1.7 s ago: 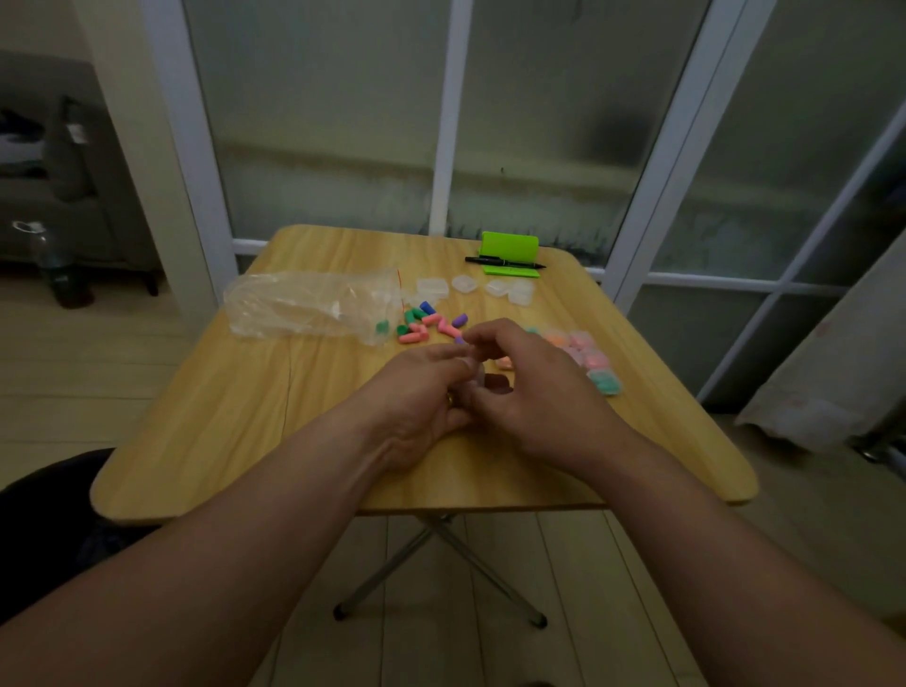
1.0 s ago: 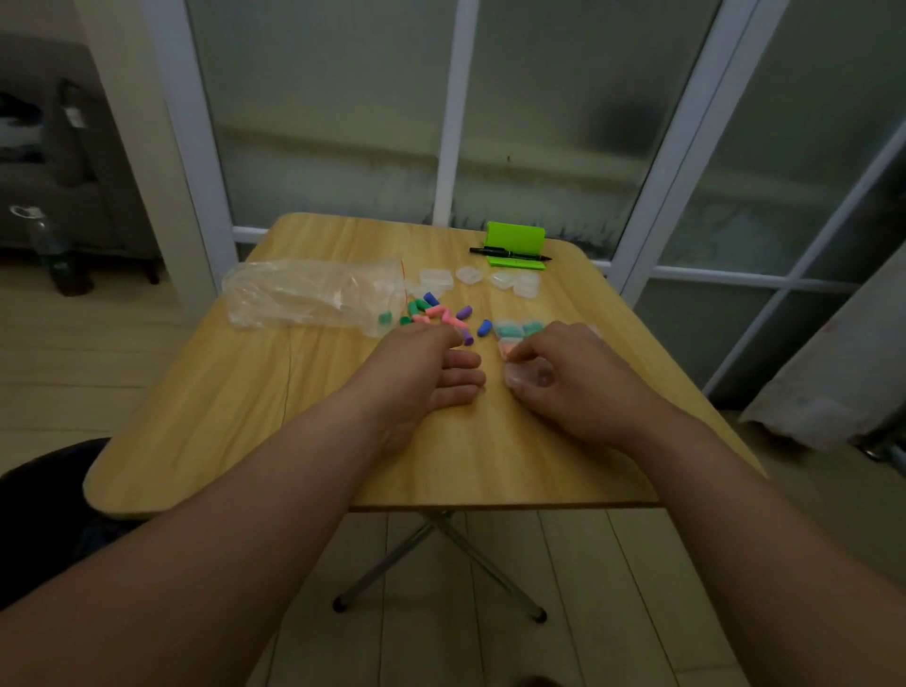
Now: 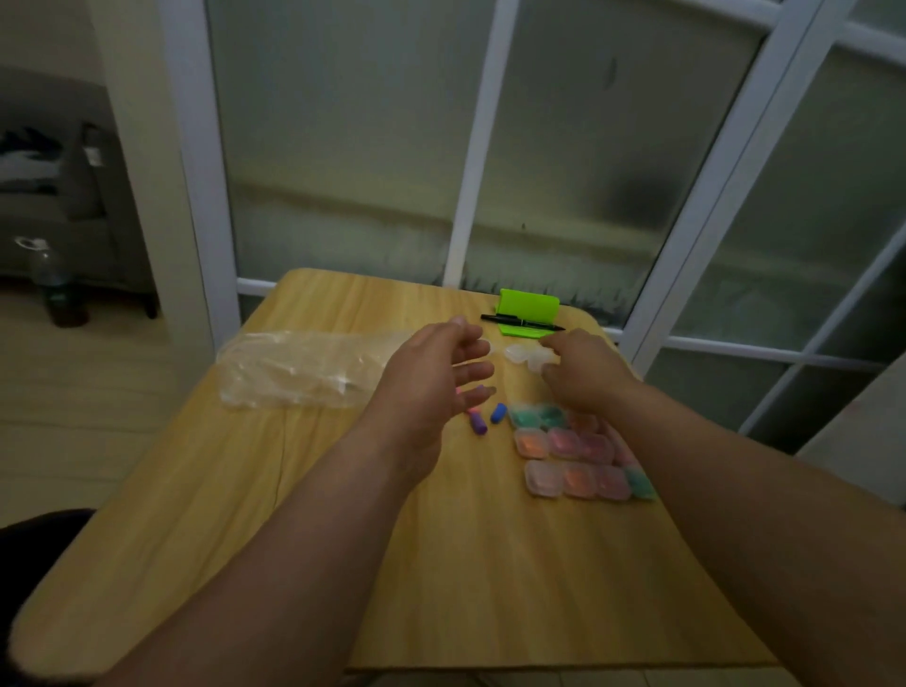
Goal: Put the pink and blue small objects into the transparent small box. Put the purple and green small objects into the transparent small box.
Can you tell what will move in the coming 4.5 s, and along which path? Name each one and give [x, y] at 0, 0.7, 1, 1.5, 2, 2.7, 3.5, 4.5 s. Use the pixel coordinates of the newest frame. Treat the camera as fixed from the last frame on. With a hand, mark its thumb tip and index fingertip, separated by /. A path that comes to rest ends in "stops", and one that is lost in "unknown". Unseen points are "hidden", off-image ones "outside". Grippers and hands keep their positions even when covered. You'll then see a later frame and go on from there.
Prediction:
small transparent box: [539, 364] [531, 369] [523, 377] [493, 477] [476, 502] [473, 519] [432, 486] [425, 455]
purple earplug: [478, 424] [478, 424] [478, 424] [478, 424] [478, 424] [478, 424] [478, 424] [492, 411]
left hand: [462, 326]/[483, 339] [472, 358]/[482, 363] [488, 387]/[496, 400] [502, 482]/[495, 435] [480, 504]/[486, 466] [457, 509]/[468, 482] [426, 415]/[472, 453] [436, 402]/[476, 426]
right hand: [545, 369]/[541, 345] [528, 375]/[534, 356] [510, 382]/[514, 355] [498, 454]/[493, 432] [469, 476]/[475, 481] [485, 486]/[476, 485] [510, 404]/[500, 425] [500, 417]/[505, 410]

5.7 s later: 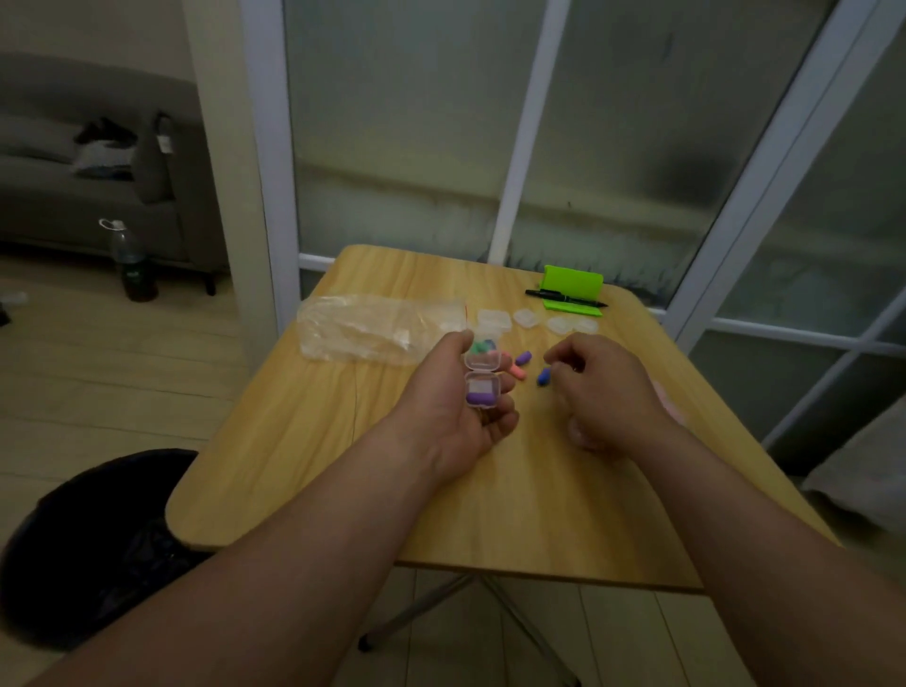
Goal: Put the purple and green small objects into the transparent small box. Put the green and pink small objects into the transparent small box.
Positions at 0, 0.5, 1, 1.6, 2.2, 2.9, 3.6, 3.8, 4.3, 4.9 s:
small transparent box: [483, 382] [481, 377] [493, 382] [484, 394] [488, 397] [505, 405] [654, 411] [705, 462] [707, 472] [700, 471]
purple earplug: [522, 358] [520, 359] [505, 357] [485, 397] [488, 398] hidden hidden hidden hidden hidden
left hand: [475, 339]/[518, 360] [470, 333]/[514, 359] [484, 339]/[527, 359] [479, 349]/[525, 364] [475, 336]/[526, 369] [517, 398]/[533, 384] [575, 381]/[583, 386] [576, 383]/[586, 392] [584, 388]/[593, 402] [512, 323]/[532, 341]
right hand: [558, 364]/[546, 358] [521, 359]/[518, 357] [517, 355]/[514, 352] [488, 392]/[483, 379] [508, 379]/[501, 370] [496, 423]/[502, 362] [640, 414]/[658, 401] [698, 460]/[722, 462] [693, 467]/[716, 472] [627, 355]/[632, 348]

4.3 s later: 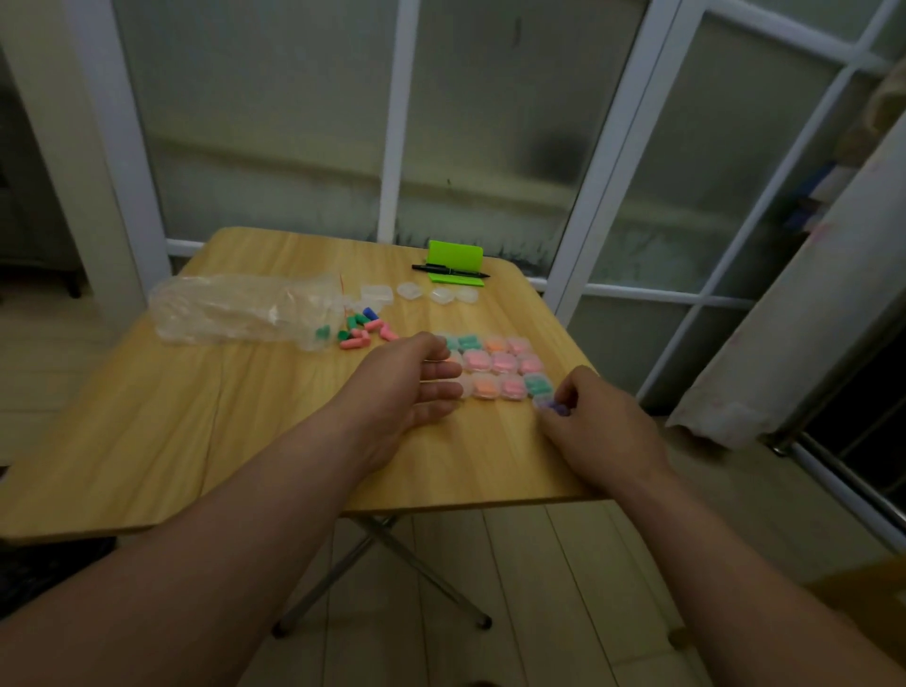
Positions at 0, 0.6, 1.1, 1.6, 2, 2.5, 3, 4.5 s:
small transparent box: [466, 295] [466, 295] [463, 294] [424, 282] [373, 350] [375, 350] [398, 359] hidden
left hand: [440, 343]/[453, 357] [372, 289]/[393, 304] [340, 249]/[372, 268] [382, 299]/[398, 320] [374, 339]/[389, 338] [379, 346]/[386, 321] [397, 365]/[404, 335] [381, 366]/[385, 376]
right hand: [541, 403]/[558, 405] [491, 315]/[496, 309] [463, 298]/[459, 286] [416, 288]/[418, 267] [375, 355]/[370, 317] [392, 345]/[378, 337] [405, 348]/[394, 346] [378, 371]/[371, 380]

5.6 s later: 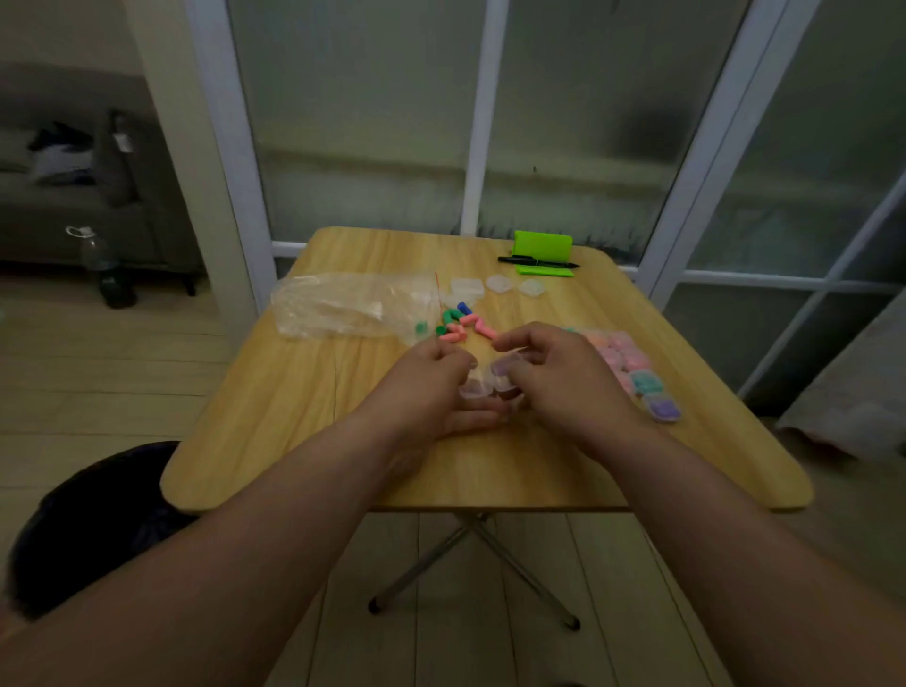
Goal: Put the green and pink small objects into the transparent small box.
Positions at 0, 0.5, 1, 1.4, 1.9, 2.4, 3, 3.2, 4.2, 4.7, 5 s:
small transparent box: [490, 381] [481, 390] [389, 352] [390, 350] [403, 352] [410, 350] [418, 347] [406, 345] [400, 338] [421, 343] [438, 345]
green earplug: [422, 329] [422, 329] [422, 329] hidden hidden hidden [421, 366] [410, 363] [405, 357] [425, 361] [441, 362]
green earplug: [442, 330] [442, 330] [442, 330] [442, 330] [442, 330] [442, 330] [442, 330] [442, 330] [433, 325] [450, 304] [433, 350]
left hand: [476, 365]/[483, 363] [492, 348]/[520, 377] [376, 321]/[412, 335] [376, 318]/[410, 332] [383, 322]/[424, 334] [435, 326]/[482, 332] [406, 310]/[452, 319] [392, 310]/[435, 315] [387, 306]/[429, 312] [406, 311]/[452, 319] [426, 310]/[469, 316]
right hand: [502, 363]/[491, 349] [490, 358]/[469, 352] [447, 321]/[442, 318] [426, 331]/[420, 334] [460, 296]/[451, 299] [441, 352]/[449, 356] [492, 304]/[488, 317] [471, 315]/[465, 315] [435, 320]/[431, 321] [468, 308]/[458, 298] [450, 350]/[440, 340]

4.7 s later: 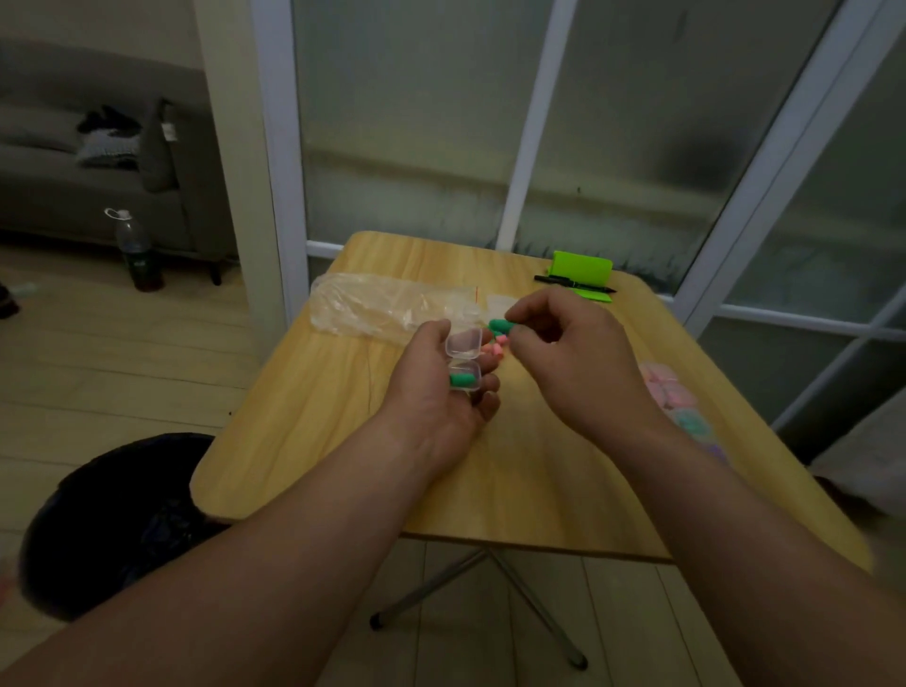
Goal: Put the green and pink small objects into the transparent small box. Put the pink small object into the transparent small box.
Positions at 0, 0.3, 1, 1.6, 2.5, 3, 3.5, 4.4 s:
small transparent box: [464, 363] [482, 366] [493, 369] [533, 392] [669, 412] [675, 448] [678, 449] [682, 453]
green earplug: [463, 380] [481, 384] [486, 386] hidden hidden hidden hidden hidden
green earplug: [501, 326] [485, 376] [495, 381] hidden hidden hidden hidden hidden
left hand: [452, 328]/[499, 340] [473, 330]/[516, 338] [474, 328]/[526, 349] [546, 381]/[567, 369] [589, 386]/[596, 389] [571, 370]/[564, 367] [494, 300]/[525, 320] [446, 271]/[459, 268]
right hand: [519, 332]/[509, 320] [497, 374]/[487, 362] [503, 383]/[500, 336] [534, 410]/[536, 353] [660, 430]/[661, 389] [677, 460]/[668, 415] [628, 376]/[625, 358] [541, 300]/[531, 280]

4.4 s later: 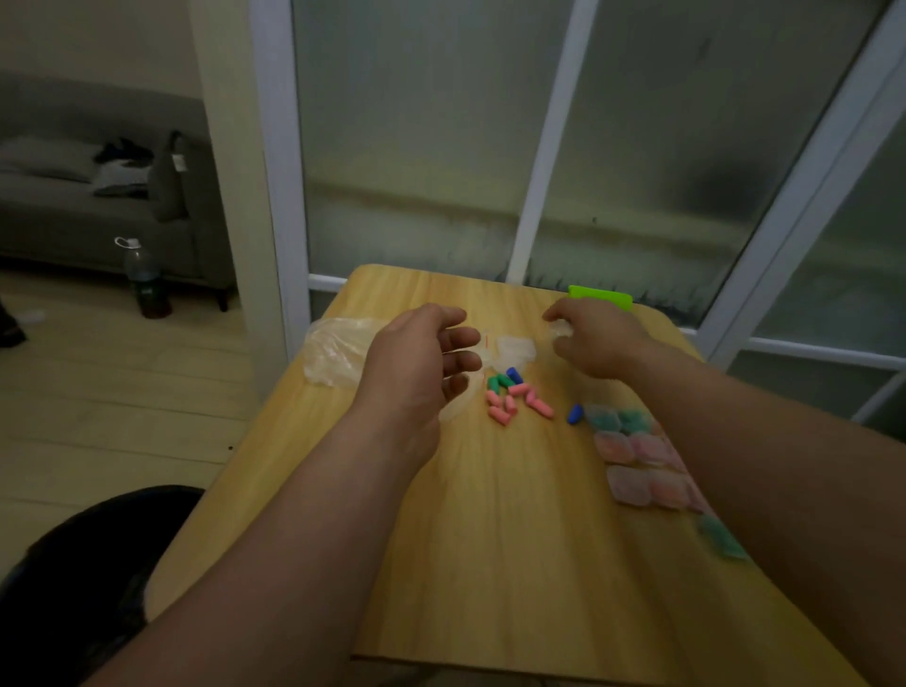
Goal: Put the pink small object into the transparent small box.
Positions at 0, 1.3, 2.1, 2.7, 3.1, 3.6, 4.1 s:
small transparent box: [561, 330] [574, 498] [559, 497] [532, 502] [462, 453] [467, 446] [501, 454]
pink earplug: [500, 415] [500, 415] [500, 415] [500, 415] [500, 415] [506, 415] [516, 450]
left hand: [452, 322]/[467, 317] [586, 514]/[590, 474] [547, 505]/[553, 469] [539, 443]/[576, 489] [448, 402]/[498, 436] [457, 400]/[504, 425] [501, 410]/[547, 425]
right hand: [556, 342]/[546, 319] [569, 481]/[572, 489] [586, 481]/[578, 473] [557, 438]/[540, 449] [515, 423]/[514, 410] [510, 406]/[512, 410] [523, 454]/[529, 450]

